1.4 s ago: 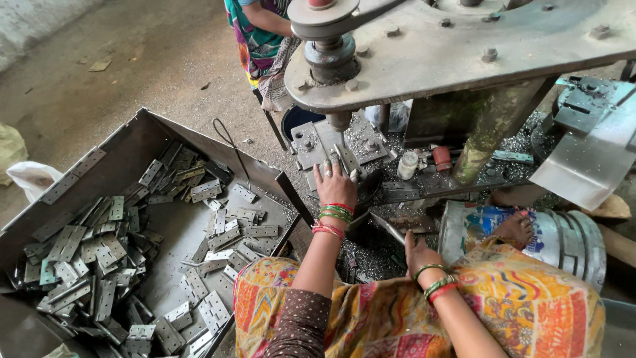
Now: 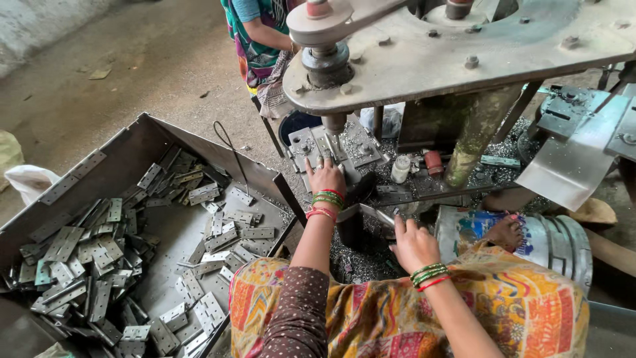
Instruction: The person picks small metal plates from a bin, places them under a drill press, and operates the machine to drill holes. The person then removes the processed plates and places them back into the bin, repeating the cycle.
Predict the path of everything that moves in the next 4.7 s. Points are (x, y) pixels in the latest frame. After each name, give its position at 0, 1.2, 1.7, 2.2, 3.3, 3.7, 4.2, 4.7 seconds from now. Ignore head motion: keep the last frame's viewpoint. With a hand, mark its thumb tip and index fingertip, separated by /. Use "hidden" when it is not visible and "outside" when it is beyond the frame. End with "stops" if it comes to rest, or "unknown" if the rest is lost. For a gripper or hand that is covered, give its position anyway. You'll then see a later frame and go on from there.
metal drill press lever: (384, 217) (384, 205) (381, 197) (386, 196) (387, 199) (384, 199) (377, 207) (380, 207)
steel hinge plate: (329, 148) (326, 135) stops
steel hinge plate: hidden hidden hidden hidden (217, 284) (222, 281) (223, 259) (325, 172)
left hand: (340, 167)/(333, 169) (262, 222)/(255, 210) (222, 276)/(221, 266) (214, 277)/(210, 268) (224, 284)/(210, 289) (223, 290)/(212, 293) (222, 266)/(212, 265) (332, 194)/(330, 174)
right hand: (394, 249)/(400, 217) (401, 232)/(408, 211) (411, 224)/(416, 211) (414, 223)/(419, 210) (411, 226)/(415, 209) (410, 224)/(413, 209) (394, 233)/(399, 210) (392, 231)/(396, 208)

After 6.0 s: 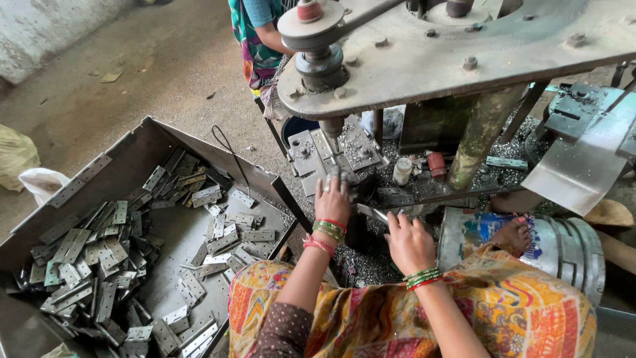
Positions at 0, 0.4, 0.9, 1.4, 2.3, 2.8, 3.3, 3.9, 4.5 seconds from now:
metal drill press lever: (374, 213) (374, 213) (378, 225) (378, 225) (381, 226) (381, 216) (372, 214) (373, 218) (378, 225)
steel hinge plate: (338, 177) (337, 165) (335, 165) (332, 158) (322, 138) (352, 194) (323, 171) (338, 172) (336, 165)
left hand: (348, 192)/(342, 178) (342, 184)/(335, 181) (339, 186)/(337, 179) (337, 174)/(334, 174) (332, 165)/(332, 166) (350, 208)/(347, 199) (339, 185)/(336, 176) (356, 187)/(338, 181) (345, 179)/(334, 174)
right hand: (388, 235)/(390, 213) (389, 237)/(391, 214) (393, 258)/(404, 229) (392, 262)/(402, 226) (395, 278)/(406, 233) (387, 241)/(391, 215) (388, 241)/(392, 216) (388, 243)/(391, 218) (394, 264)/(404, 230)

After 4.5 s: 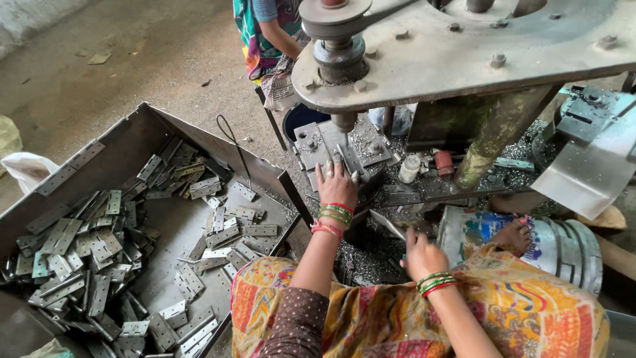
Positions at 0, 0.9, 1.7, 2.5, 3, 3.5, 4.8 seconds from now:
metal drill press lever: (386, 223) (387, 219) (400, 207) (401, 200) (395, 209) (389, 215) (392, 217)
steel hinge plate: (346, 160) (335, 135) stops
steel hinge plate: hidden hidden hidden (222, 264) (222, 268) (304, 162) (352, 189)
left hand: (354, 175)/(342, 169) (347, 164)/(343, 166) (262, 212)/(258, 200) (217, 281)/(216, 264) (220, 278)/(212, 265) (292, 186)/(290, 172) (354, 203)/(358, 190)
right hand: (402, 263)/(412, 228) (401, 269)/(413, 230) (418, 233)/(429, 223) (429, 228)/(437, 218) (414, 233)/(422, 220) (407, 239)/(413, 222) (407, 242)/(414, 224)

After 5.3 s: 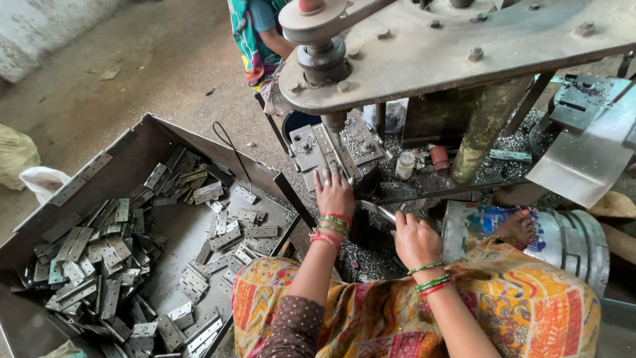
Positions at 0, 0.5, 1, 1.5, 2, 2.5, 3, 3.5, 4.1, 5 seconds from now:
metal drill press lever: (379, 210) (383, 229) (382, 224) (382, 222) (384, 225) (373, 208) (376, 210) (381, 212) (375, 214) (380, 220)
steel hinge plate: (339, 163) (338, 160) (333, 150) (329, 141) (328, 137) (338, 162) (333, 157) (322, 165) (335, 159) (334, 158)
left hand: (347, 184)/(341, 178) (345, 180)/(338, 174) (338, 168)/(335, 165) (333, 165)/(331, 161) (334, 159)/(333, 162) (346, 187)/(346, 184) (333, 163)/(326, 160) (323, 178)/(309, 167) (347, 172)/(336, 170) (342, 177)/(337, 175)
right hand: (395, 231)/(399, 214) (399, 268)/(410, 227) (397, 267)/(405, 225) (394, 269)/(406, 228) (396, 265)/(408, 224) (390, 238)/(395, 210) (391, 236)/(398, 212) (391, 237)/(396, 212) (396, 245)/(400, 217) (399, 255)/(404, 221)

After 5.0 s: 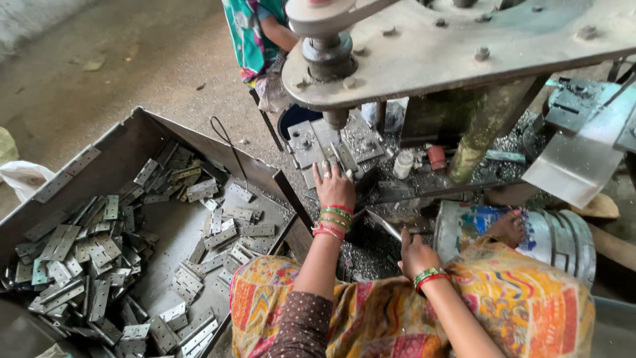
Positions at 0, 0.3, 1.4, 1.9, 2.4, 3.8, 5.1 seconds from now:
metal drill press lever: (383, 222) (384, 223) (384, 225) (387, 228) (385, 205) (381, 213) (383, 216)
steel hinge plate: (339, 159) (338, 155) (333, 146) (332, 139) (321, 132) stops
steel hinge plate: hidden hidden hidden hidden hidden (327, 172) (339, 160)
left hand: (346, 178)/(341, 176) (342, 173)/(339, 171) (342, 165)/(337, 166) (343, 161)/(340, 163) (240, 236)/(231, 229) (312, 185)/(307, 166) (348, 177)/(341, 176)
right hand: (402, 257)/(407, 223) (412, 252)/(409, 229) (406, 265)/(408, 222) (402, 275)/(410, 227) (403, 231)/(413, 214) (397, 240)/(402, 215) (404, 243)/(404, 217)

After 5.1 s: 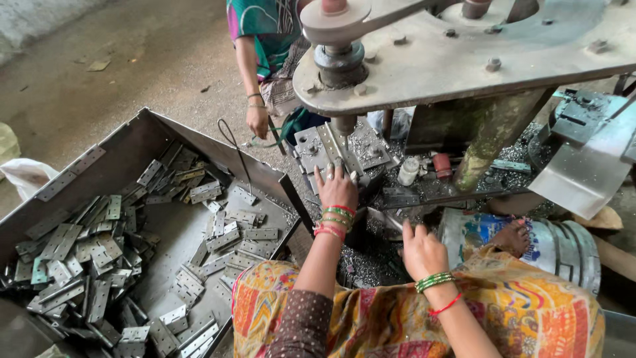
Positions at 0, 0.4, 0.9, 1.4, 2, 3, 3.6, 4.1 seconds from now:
steel hinge plate: (344, 161) (339, 154) (342, 155) (341, 149) (339, 148) (350, 174) (348, 171) (337, 163)
left hand: (353, 179)/(345, 177) (348, 174)/(341, 174) (352, 179)/(348, 177) (349, 181)/(347, 181) (349, 171)/(345, 172) (361, 202)/(357, 191) (353, 187)/(352, 181) (337, 183)/(330, 170)
right hand: (407, 246)/(408, 220) (400, 264)/(407, 226) (400, 268)/(410, 229) (396, 269)/(411, 242) (401, 272)/(412, 235) (410, 234)/(411, 217) (410, 241)/(415, 215) (404, 246)/(408, 221)

